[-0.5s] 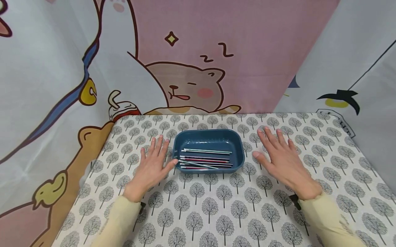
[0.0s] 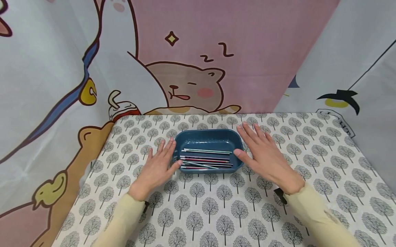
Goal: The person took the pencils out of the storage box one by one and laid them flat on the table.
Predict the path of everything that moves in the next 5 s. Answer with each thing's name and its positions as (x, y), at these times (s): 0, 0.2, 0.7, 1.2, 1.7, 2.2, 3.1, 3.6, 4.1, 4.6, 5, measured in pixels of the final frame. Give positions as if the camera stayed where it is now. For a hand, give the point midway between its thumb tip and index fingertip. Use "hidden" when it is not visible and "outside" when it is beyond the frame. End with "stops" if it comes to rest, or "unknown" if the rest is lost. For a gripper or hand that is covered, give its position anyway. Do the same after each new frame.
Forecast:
teal pencil: (208, 151) (208, 151) (208, 151) (208, 151) (208, 151) (208, 151) (209, 151) (208, 151) (207, 148) (208, 141) (209, 134)
right hand: (241, 139) (232, 139) unknown

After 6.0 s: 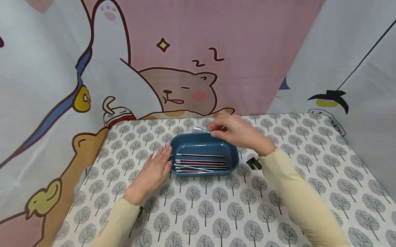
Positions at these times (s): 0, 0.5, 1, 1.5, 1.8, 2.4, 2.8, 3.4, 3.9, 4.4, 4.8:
teal pencil: (219, 134) (233, 135) (249, 139) (262, 144) (265, 146) (272, 153) (273, 155) stops
right hand: (214, 134) (228, 136) (243, 138) (255, 144) (261, 147) (265, 153) (266, 155) (265, 157) (265, 157) (265, 158) (264, 153)

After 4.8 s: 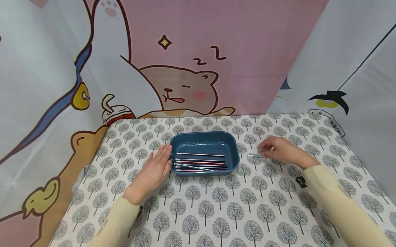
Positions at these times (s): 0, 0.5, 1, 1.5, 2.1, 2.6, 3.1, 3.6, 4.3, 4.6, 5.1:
right hand: (265, 153) (252, 136) (223, 134) (197, 130) (182, 129) (186, 138) (185, 144) (190, 151) (194, 156) stops

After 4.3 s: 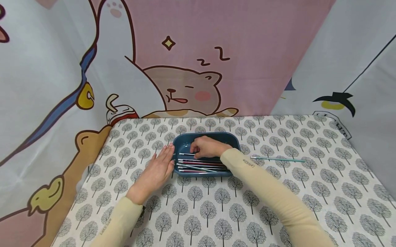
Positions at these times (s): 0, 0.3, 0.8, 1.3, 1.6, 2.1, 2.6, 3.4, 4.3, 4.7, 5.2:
black pencil: (203, 155) (203, 155) (204, 155) (204, 150) (204, 147) (202, 141) (202, 138) (214, 137) (240, 141) (251, 143) (263, 147)
right hand: (197, 157) (198, 157) (199, 155) (199, 150) (198, 146) (197, 141) (197, 138) (209, 138) (237, 140) (248, 142) (259, 145)

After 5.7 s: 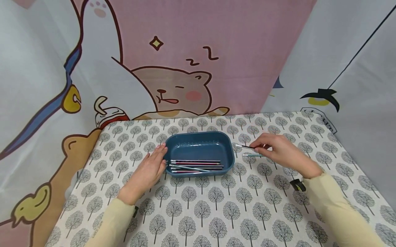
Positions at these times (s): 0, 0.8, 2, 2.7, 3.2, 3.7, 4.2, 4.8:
black pencil: (262, 150) (270, 155) (270, 158) stops
right hand: (257, 149) (264, 155) (264, 159) (264, 160) (264, 161) (264, 161) (264, 160) (259, 156)

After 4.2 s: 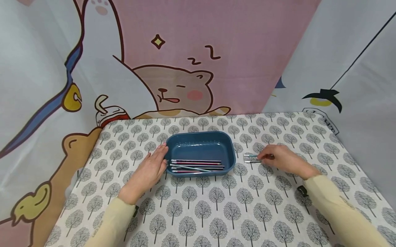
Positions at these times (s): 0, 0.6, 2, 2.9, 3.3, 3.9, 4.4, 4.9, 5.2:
right hand: (265, 161) (261, 156) (194, 149) (186, 151) (189, 155) (191, 159) (192, 160) stops

